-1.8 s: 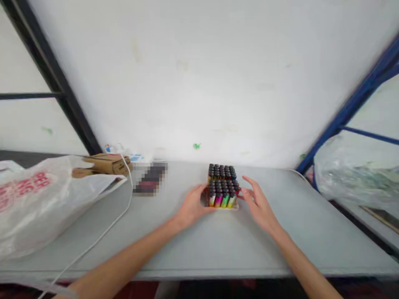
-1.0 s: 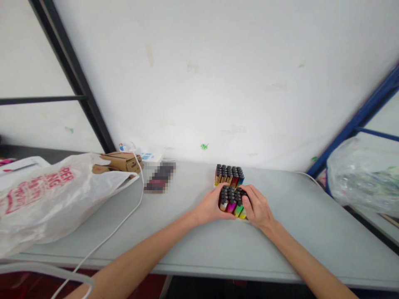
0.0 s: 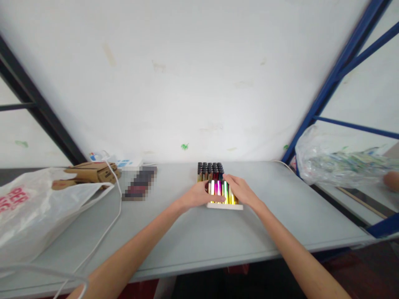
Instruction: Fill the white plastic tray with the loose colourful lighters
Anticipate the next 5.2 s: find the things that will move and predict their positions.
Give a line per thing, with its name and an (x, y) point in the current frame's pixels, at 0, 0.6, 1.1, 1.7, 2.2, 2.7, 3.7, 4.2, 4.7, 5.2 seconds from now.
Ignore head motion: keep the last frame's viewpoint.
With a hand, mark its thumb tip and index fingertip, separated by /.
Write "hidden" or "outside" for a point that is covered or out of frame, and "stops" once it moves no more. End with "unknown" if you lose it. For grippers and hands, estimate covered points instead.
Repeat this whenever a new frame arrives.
white plastic tray: (225, 206) (228, 206) (228, 203) (228, 205) (222, 207) (220, 209) (197, 208) (193, 209) (205, 195) (204, 197)
bunch of colourful lighters: (222, 192) (225, 186) (240, 188) (244, 187) (241, 197) (247, 200) (245, 197) (237, 197) stops
left hand: (225, 201)/(222, 191) (224, 191)/(214, 178) (222, 202)/(226, 195) (240, 218)/(224, 183) (234, 222)/(225, 190) (228, 223)/(221, 190) (201, 220)/(195, 201) (182, 223)/(191, 207) (200, 203)/(199, 191) (200, 207)/(202, 188)
right hand: (224, 174)/(223, 186) (226, 175)/(228, 187) (225, 178)/(229, 181) (225, 186)/(220, 185) (231, 186)/(223, 183) (229, 191)/(223, 189) (225, 192)/(223, 191) (236, 196)/(232, 185) (246, 195)/(243, 193) (254, 188)/(252, 184)

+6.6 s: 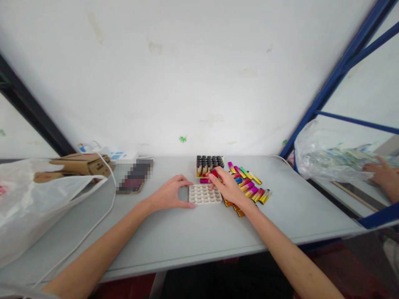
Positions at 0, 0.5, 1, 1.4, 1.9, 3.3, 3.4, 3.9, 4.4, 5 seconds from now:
red and gold lighter: (213, 177) (195, 181) (196, 181) (194, 180) (191, 178) stops
magenta and gold lighter: (205, 181) hidden hidden hidden (209, 181) (210, 168) (208, 167) (211, 175) (201, 176) (196, 180)
right hand: (210, 175)/(213, 181) (195, 180)/(200, 185) (196, 181)/(201, 182) (195, 184)/(200, 184) (217, 182)/(214, 179) (205, 167)/(209, 171) (201, 167)/(206, 171) (203, 171)/(209, 182) (198, 176)/(202, 181) (195, 181)/(198, 182)

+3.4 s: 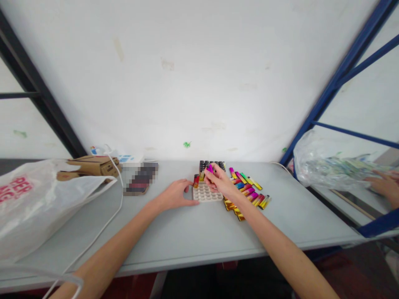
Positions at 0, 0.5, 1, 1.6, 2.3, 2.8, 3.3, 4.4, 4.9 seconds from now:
magenta and gold lighter: (211, 171) (213, 179) (204, 180) (199, 184) stops
red and gold lighter: hidden hidden hidden hidden (237, 179) (235, 172) hidden (205, 183) (199, 187)
right hand: (205, 172)/(209, 175) (206, 175)/(212, 185) (201, 180)/(204, 185) (198, 185)/(200, 186) (235, 180)/(231, 180) (237, 171)/(234, 176) unknown

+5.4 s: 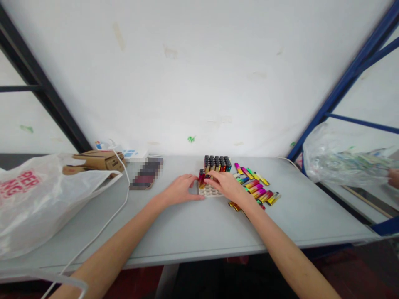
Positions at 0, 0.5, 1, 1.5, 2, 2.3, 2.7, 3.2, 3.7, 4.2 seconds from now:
magenta and gold lighter: (238, 169) (239, 167) (240, 157) (229, 173) (220, 176) (214, 182) (206, 184) (202, 183) stops
right hand: (205, 181)/(207, 179) (237, 160)/(236, 164) (236, 156)/(235, 155) (227, 162)/(230, 178) (221, 167)/(214, 180) (207, 182)/(211, 184) (202, 184)/(206, 183) (202, 185)/(206, 182) (232, 155)/(230, 161) unknown

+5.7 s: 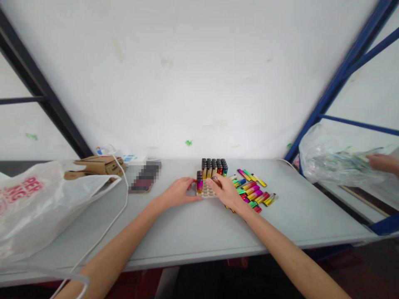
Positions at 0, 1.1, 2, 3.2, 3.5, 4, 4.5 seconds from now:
silver and gold lighter: (216, 180) (200, 188) stops
blue and gold lighter: hidden hidden hidden (229, 174) (228, 177) (230, 180) (223, 180)
right hand: (208, 180)/(215, 187) (201, 191)/(203, 191) (238, 175)/(244, 176) (229, 168)/(225, 174) (227, 168)/(225, 178) (222, 177)/(227, 186) (216, 180)/(218, 183)

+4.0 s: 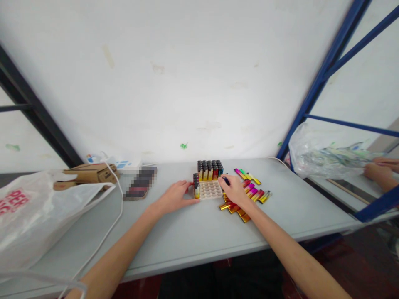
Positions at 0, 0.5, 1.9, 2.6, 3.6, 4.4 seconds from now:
blue and gold lighter: (226, 181) (220, 181) (204, 181) stops
pink and gold lighter: (239, 174) (239, 174) (239, 174) (240, 172) (228, 171) (220, 180)
right hand: (218, 178)/(224, 187) (213, 181)/(215, 184) (203, 182)/(206, 185) (239, 172)/(239, 167) (222, 171)/(220, 175) (213, 178)/(217, 184)

